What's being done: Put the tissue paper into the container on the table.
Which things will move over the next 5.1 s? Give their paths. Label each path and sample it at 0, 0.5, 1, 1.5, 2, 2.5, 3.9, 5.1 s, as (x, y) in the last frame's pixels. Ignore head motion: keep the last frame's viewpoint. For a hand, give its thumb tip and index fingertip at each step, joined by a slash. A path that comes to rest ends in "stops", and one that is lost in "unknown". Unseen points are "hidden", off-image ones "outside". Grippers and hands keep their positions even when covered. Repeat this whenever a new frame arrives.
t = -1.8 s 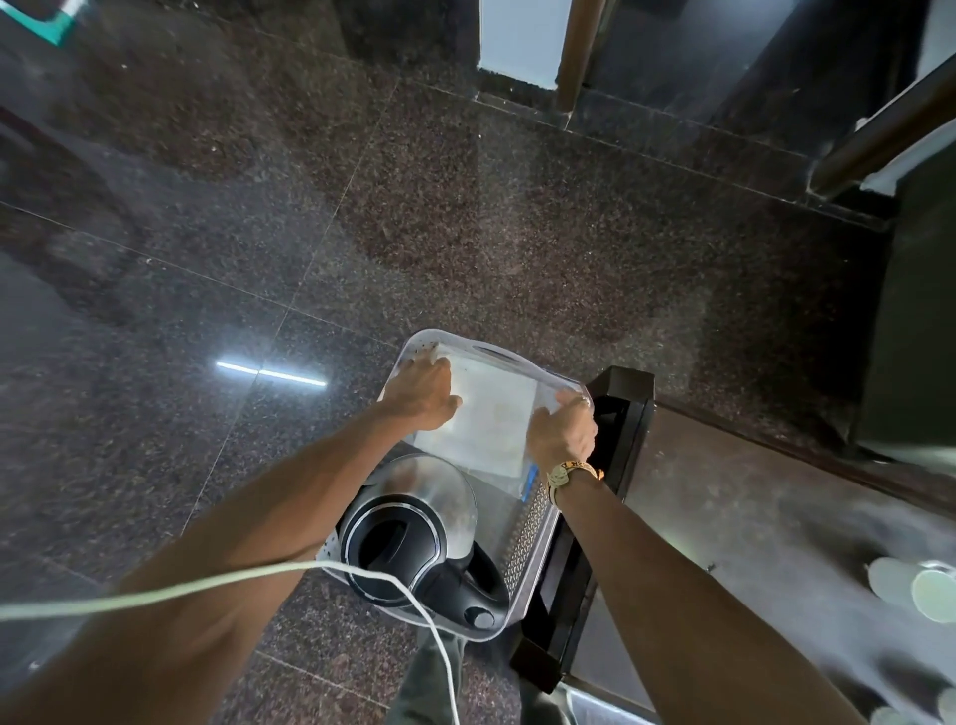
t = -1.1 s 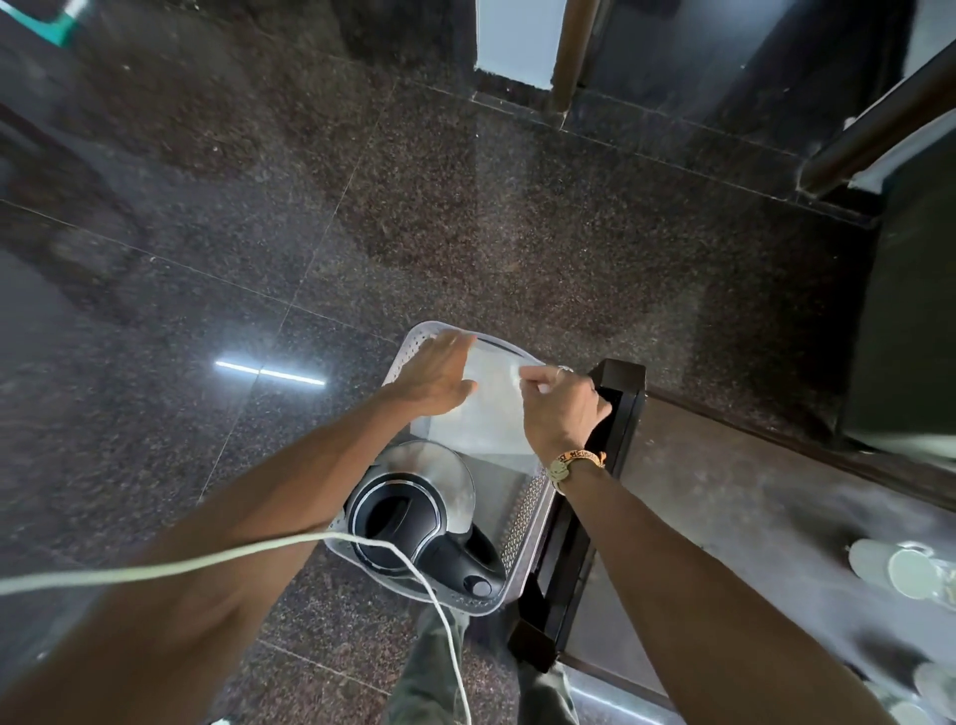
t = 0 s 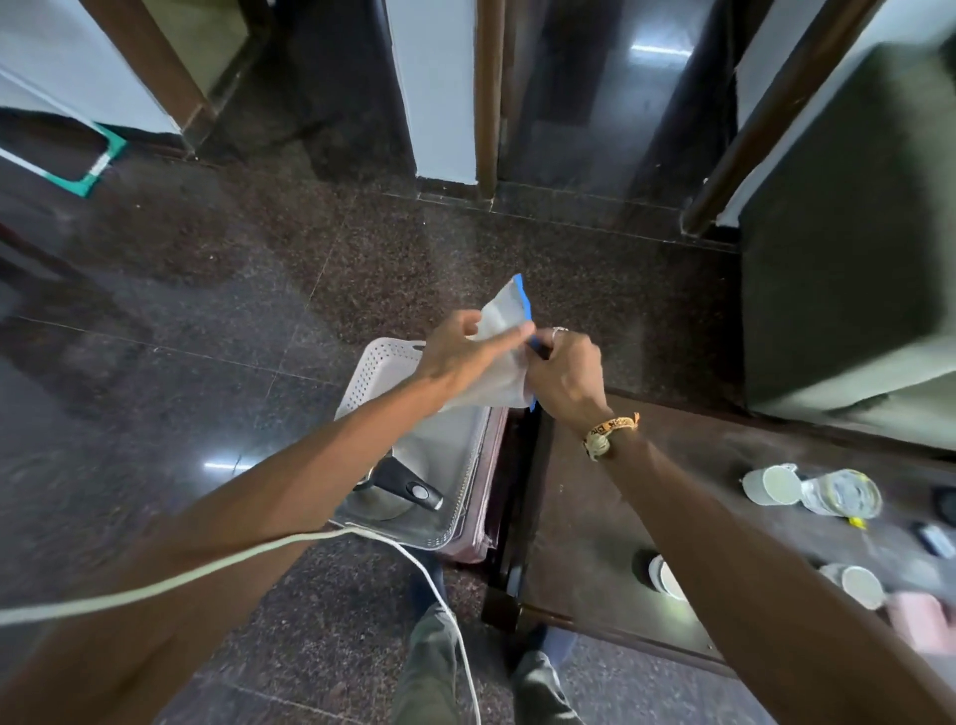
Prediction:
clear zip bag with blue seal: (502, 336) (546, 371) (539, 361) (544, 362) (561, 391) (548, 399) (400, 370) (405, 388)
white tissue paper stack: (496, 351) (536, 376) (526, 372) (537, 364) (551, 391) (540, 396) (453, 399) (452, 387)
left hand: (525, 321)/(495, 327) (523, 368)/(516, 372) (510, 347)/(501, 382) (514, 341)/(481, 314) (536, 354)/(508, 325) (508, 352)/(504, 360) (414, 424)/(414, 402) (398, 416)/(406, 394)
right hand: (526, 349)/(525, 367) (578, 359)/(586, 349) (591, 357)/(623, 353) (623, 393)/(620, 402) (572, 394)/(567, 378) (568, 393)/(553, 391) (464, 397)/(473, 401) (457, 388)/(471, 397)

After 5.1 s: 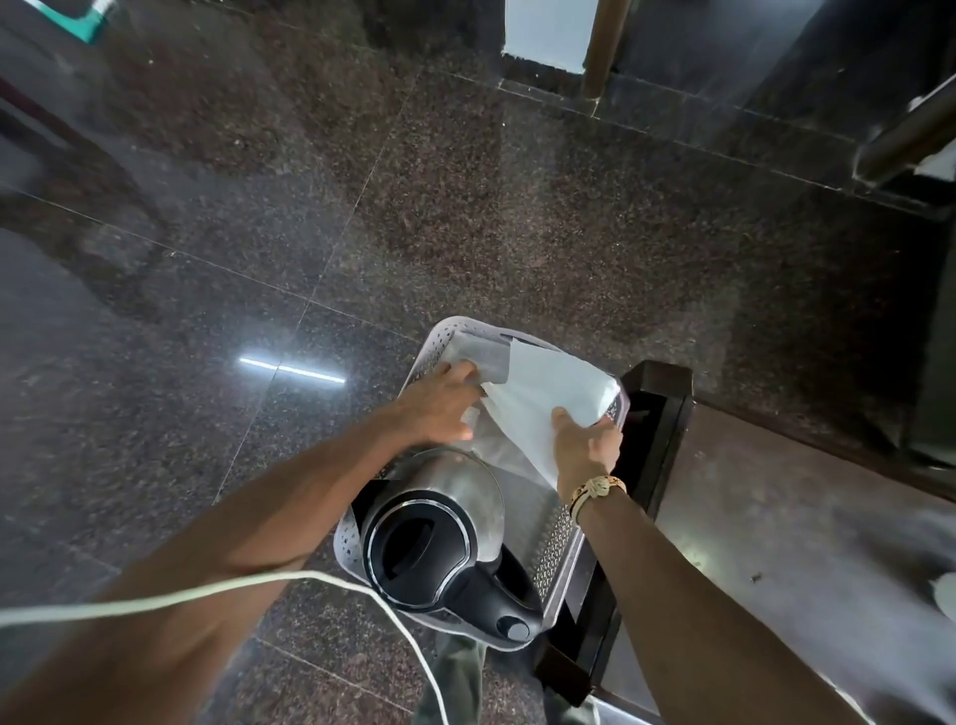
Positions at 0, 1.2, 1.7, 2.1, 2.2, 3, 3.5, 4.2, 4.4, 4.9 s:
clear zip bag with blue seal: (481, 392) (519, 399) (519, 399) (519, 399) (519, 399) hidden hidden hidden hidden hidden
white tissue paper stack: (550, 401) outside outside hidden hidden hidden hidden outside outside outside
left hand: (467, 432)/(480, 397) outside/(947, 666) outside unknown
right hand: (560, 406)/(573, 417) outside unknown

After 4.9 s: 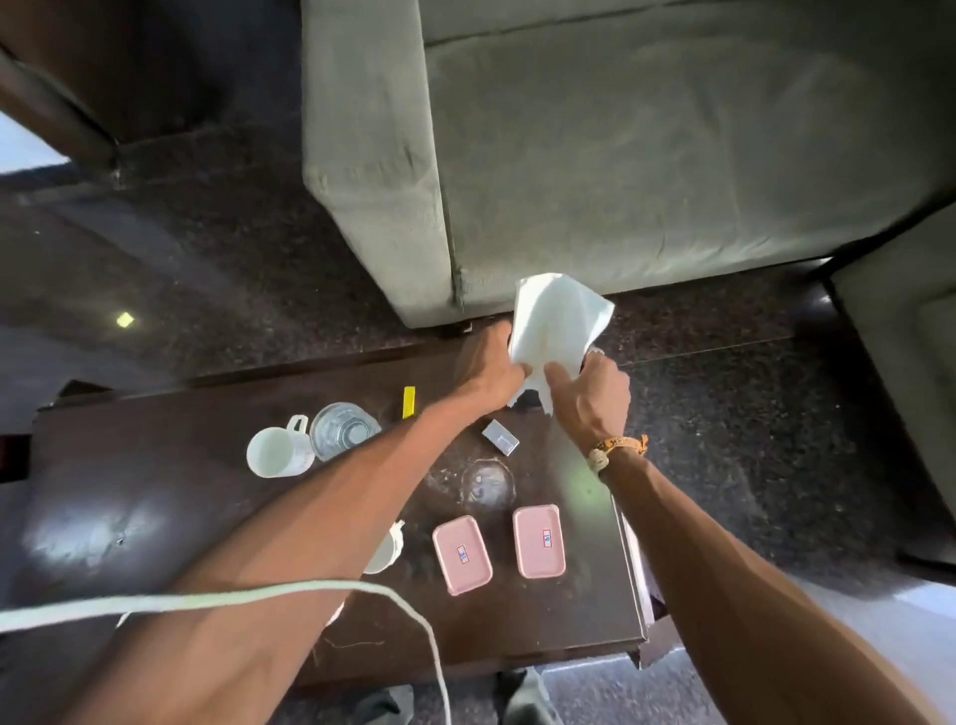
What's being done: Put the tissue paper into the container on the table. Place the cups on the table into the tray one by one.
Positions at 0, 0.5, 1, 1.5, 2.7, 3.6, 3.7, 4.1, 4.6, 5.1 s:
white tissue paper stack: (554, 329) (550, 327) (568, 347) (558, 343) (544, 367) stops
left hand: (527, 366)/(515, 348) (531, 380)/(511, 365) (525, 382)/(509, 374) (524, 388)/(513, 393) (524, 375)/(504, 379) (513, 396)/(507, 382) (507, 400)/(502, 385) (494, 439)/(486, 414) (317, 587)/(312, 530) outside
right hand: (551, 365)/(565, 377) (545, 353)/(561, 374) (542, 382)/(559, 415) (541, 376)/(553, 407) (550, 373)/(560, 393) (540, 384)/(560, 383) (545, 388)/(568, 384) (563, 405)/(604, 371) (538, 504)/(597, 428) outside

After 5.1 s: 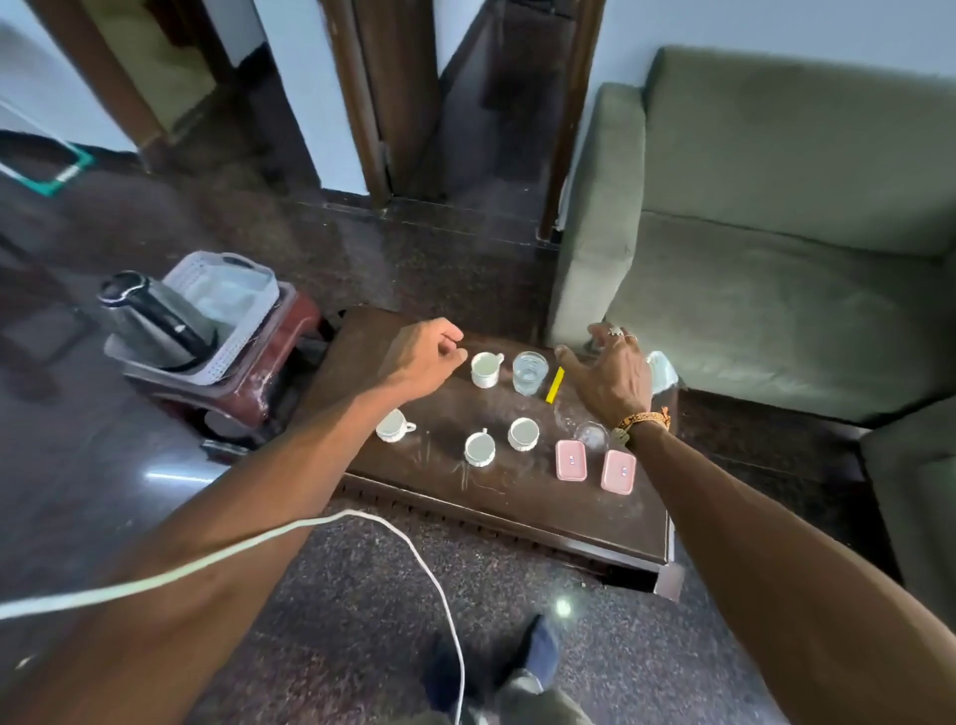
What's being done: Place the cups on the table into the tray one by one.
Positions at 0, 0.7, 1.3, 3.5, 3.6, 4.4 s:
white cup: (391, 426) (391, 426) (391, 426) (315, 331) (291, 299) (170, 216)
left hand: (462, 349)/(458, 339) (387, 387)/(382, 378) (320, 379)/(312, 372) unknown
right hand: (561, 347)/(587, 334) (477, 363)/(497, 355) (388, 336)/(411, 325) (310, 347)/(318, 315) (286, 317)/(292, 285) (162, 234)/(174, 208)

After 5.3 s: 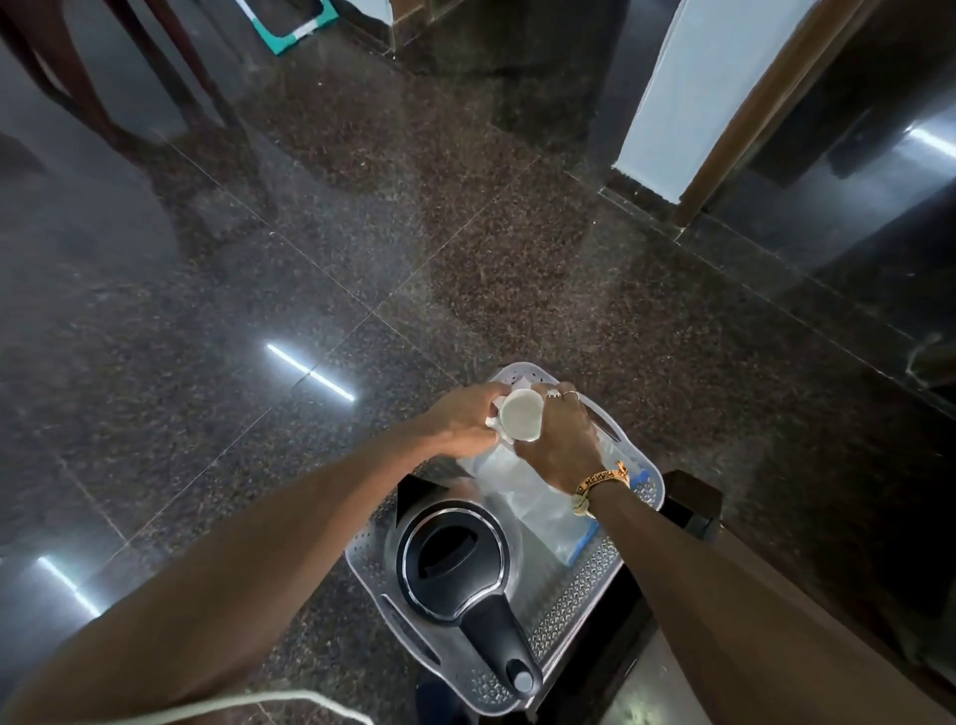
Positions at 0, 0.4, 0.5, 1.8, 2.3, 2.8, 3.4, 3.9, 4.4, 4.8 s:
left hand: (491, 438)/(509, 389) (490, 438)/(516, 400) (493, 439)/(514, 397) outside unknown

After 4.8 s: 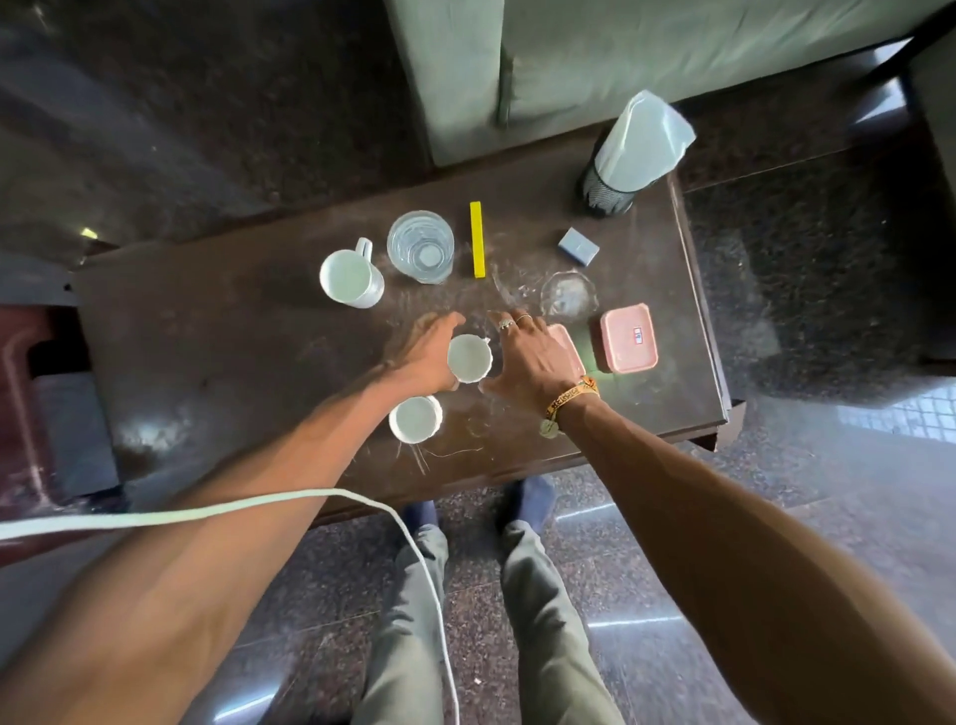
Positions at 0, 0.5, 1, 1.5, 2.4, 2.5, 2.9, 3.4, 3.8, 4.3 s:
white cup: (469, 357) (469, 357) (373, 293) outside outside outside outside outside outside outside
left hand: (454, 389)/(458, 323) (467, 386)/(464, 335) (376, 351)/(355, 266) outside outside outside outside outside outside outside
right hand: (481, 387)/(493, 317) (466, 384)/(478, 334) (367, 347)/(369, 254) outside outside outside outside outside outside outside

